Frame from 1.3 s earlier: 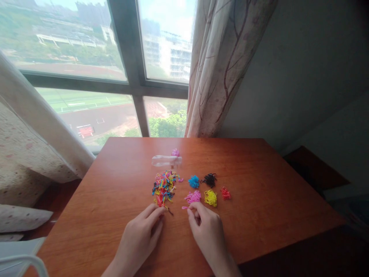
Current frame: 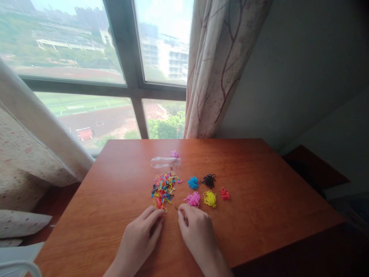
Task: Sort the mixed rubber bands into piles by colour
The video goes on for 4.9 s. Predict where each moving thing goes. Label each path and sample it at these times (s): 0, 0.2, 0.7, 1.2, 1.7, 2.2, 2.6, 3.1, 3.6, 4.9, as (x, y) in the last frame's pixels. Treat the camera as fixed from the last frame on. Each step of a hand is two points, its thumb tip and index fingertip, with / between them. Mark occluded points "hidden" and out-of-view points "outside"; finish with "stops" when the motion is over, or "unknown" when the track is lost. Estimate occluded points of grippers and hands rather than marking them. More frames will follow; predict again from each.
black rubber band: (176, 207) (203, 186) (210, 179) hidden hidden hidden hidden hidden hidden hidden
red rubber band: hidden hidden hidden hidden hidden (186, 203) (182, 206) (177, 210) hidden (177, 209)
yellow rubber band: (165, 209) (165, 209) (165, 209) (164, 210) (176, 205) (187, 200) (185, 200) (171, 206) (202, 195) hidden
left hand: (160, 219)/(166, 216) (160, 219)/(166, 218) (159, 220)/(166, 218) (157, 216)/(162, 213) (165, 211)/(166, 216) (183, 204)/(185, 209) (181, 204)/(183, 208) (170, 208)/(169, 212) (198, 200)/(201, 204) (181, 195)/(184, 196)
right hand: (184, 212)/(179, 215) (207, 192)/(204, 194) (214, 180)/(212, 181) (194, 206)/(189, 209) (184, 221)/(181, 228) (186, 224)/(182, 229) (185, 224)/(182, 230) (183, 219)/(179, 221) (184, 218)/(179, 217) (182, 215)/(178, 212)

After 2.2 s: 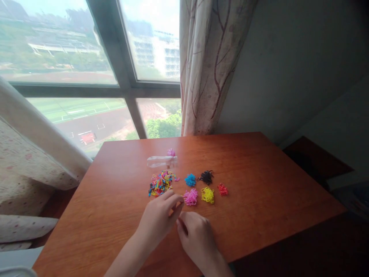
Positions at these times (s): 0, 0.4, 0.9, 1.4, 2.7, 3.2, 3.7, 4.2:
red rubber band: (183, 202) (179, 204) (174, 209) hidden (175, 208) (169, 210) (225, 192) (224, 189)
yellow rubber band: (184, 198) (182, 198) (167, 205) (199, 193) hidden hidden hidden hidden
left hand: (180, 203)/(182, 207) (178, 202)/(180, 206) (166, 207)/(166, 211) (195, 197)/(198, 201) (177, 193)/(180, 194) (149, 209)/(151, 208) (150, 211)/(153, 207) (151, 210)/(154, 207)
right hand: (184, 222)/(179, 227) (183, 222)/(179, 228) (181, 217)/(177, 219) (182, 216)/(178, 215) (180, 213)/(176, 211) (176, 211)/(173, 213) (228, 192)/(228, 193) (228, 187)/(228, 189)

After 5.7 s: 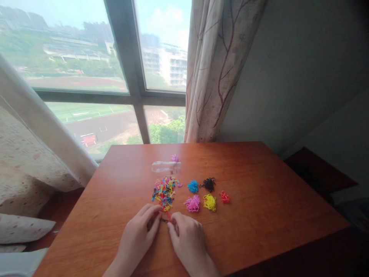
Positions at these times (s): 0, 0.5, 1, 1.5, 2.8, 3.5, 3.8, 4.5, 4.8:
black rubber band: (164, 220) (164, 220) (202, 190) (211, 184) hidden hidden hidden hidden hidden
red rubber band: hidden hidden hidden hidden (170, 214) (173, 220) (209, 209) (227, 198) (228, 198)
left hand: (158, 215)/(164, 212) (159, 218)/(164, 217) stops
right hand: (174, 225)/(172, 228) (171, 223)/(167, 222) (207, 193)/(205, 196) (218, 184)/(216, 186) (176, 222)/(172, 216) (177, 224)/(175, 227) (209, 210)/(207, 212) (230, 200)/(230, 202) (230, 200)/(230, 201)

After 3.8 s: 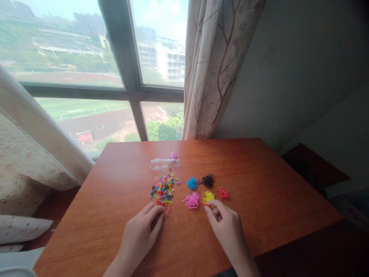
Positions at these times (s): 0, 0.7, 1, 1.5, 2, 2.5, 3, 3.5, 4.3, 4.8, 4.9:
red rubber band: (208, 205) (226, 195) (227, 195) (222, 194) hidden hidden hidden hidden hidden hidden hidden
left hand: (162, 215)/(165, 215) (161, 215)/(165, 214) (161, 214)/(164, 214) (157, 200)/(159, 192) (155, 196)/(162, 188) (154, 202)/(160, 197) (150, 204)/(156, 201) (153, 205)/(159, 202) (153, 205)/(158, 204) (155, 217)/(157, 216) (155, 217)/(156, 217)
right hand: (208, 207)/(206, 209) (229, 197)/(229, 198) (229, 196)/(229, 197) (225, 196)/(223, 197) (182, 185)/(180, 185) (172, 181)/(171, 182) (175, 201)/(172, 200) (181, 201)/(178, 203) (194, 195)/(189, 197) (180, 218)/(175, 223) (180, 218)/(175, 223)

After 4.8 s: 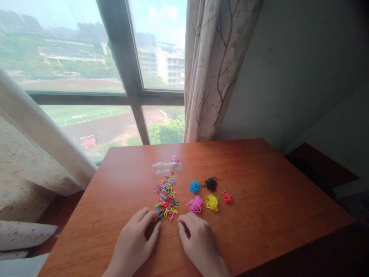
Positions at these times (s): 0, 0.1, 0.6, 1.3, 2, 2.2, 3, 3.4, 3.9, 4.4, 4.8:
black rubber band: (159, 219) (158, 219) (158, 218) (210, 179) hidden hidden hidden hidden hidden hidden hidden
yellow rubber band: hidden hidden hidden hidden hidden hidden (177, 209) (176, 210) (175, 209) (177, 210) (210, 207)
left hand: (159, 222)/(160, 221) (158, 222)/(159, 222) (158, 221)/(159, 222) (206, 181)/(208, 183) (171, 199)/(173, 199) (158, 212)/(161, 210) (157, 220)/(161, 218) stops
right hand: (184, 223)/(179, 228) (184, 223)/(179, 228) (184, 224)/(179, 229) (184, 224)/(179, 228) (184, 225)/(179, 229) (184, 224)/(180, 229) (182, 214)/(178, 214) (179, 214)/(177, 216) (178, 212)/(176, 213) (180, 212)/(176, 217) (213, 209)/(210, 210)

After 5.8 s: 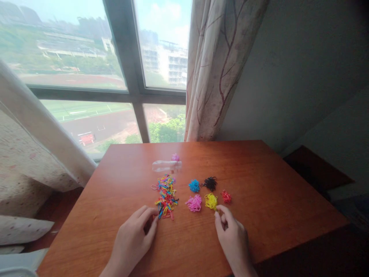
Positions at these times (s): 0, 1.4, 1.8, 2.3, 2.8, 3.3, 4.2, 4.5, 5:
blue rubber band: (160, 215) (190, 183) hidden hidden hidden hidden hidden hidden hidden
pink rubber band: (172, 215) (172, 215) (172, 215) (172, 215) (171, 216) (192, 210) hidden hidden hidden
red rubber band: hidden hidden hidden hidden (169, 214) (195, 213) (225, 205) (227, 205) (230, 204)
left hand: (157, 218)/(159, 218) (190, 185)/(191, 184) (166, 199)/(166, 200) (161, 214)/(162, 215) stops
right hand: (217, 213)/(215, 210) (190, 225)/(183, 217) (189, 226)/(183, 218) (184, 224)/(180, 219) (178, 220)/(174, 224) (197, 213)/(194, 218) (227, 207)/(226, 210) (229, 209)/(227, 209) (233, 208)/(231, 210)

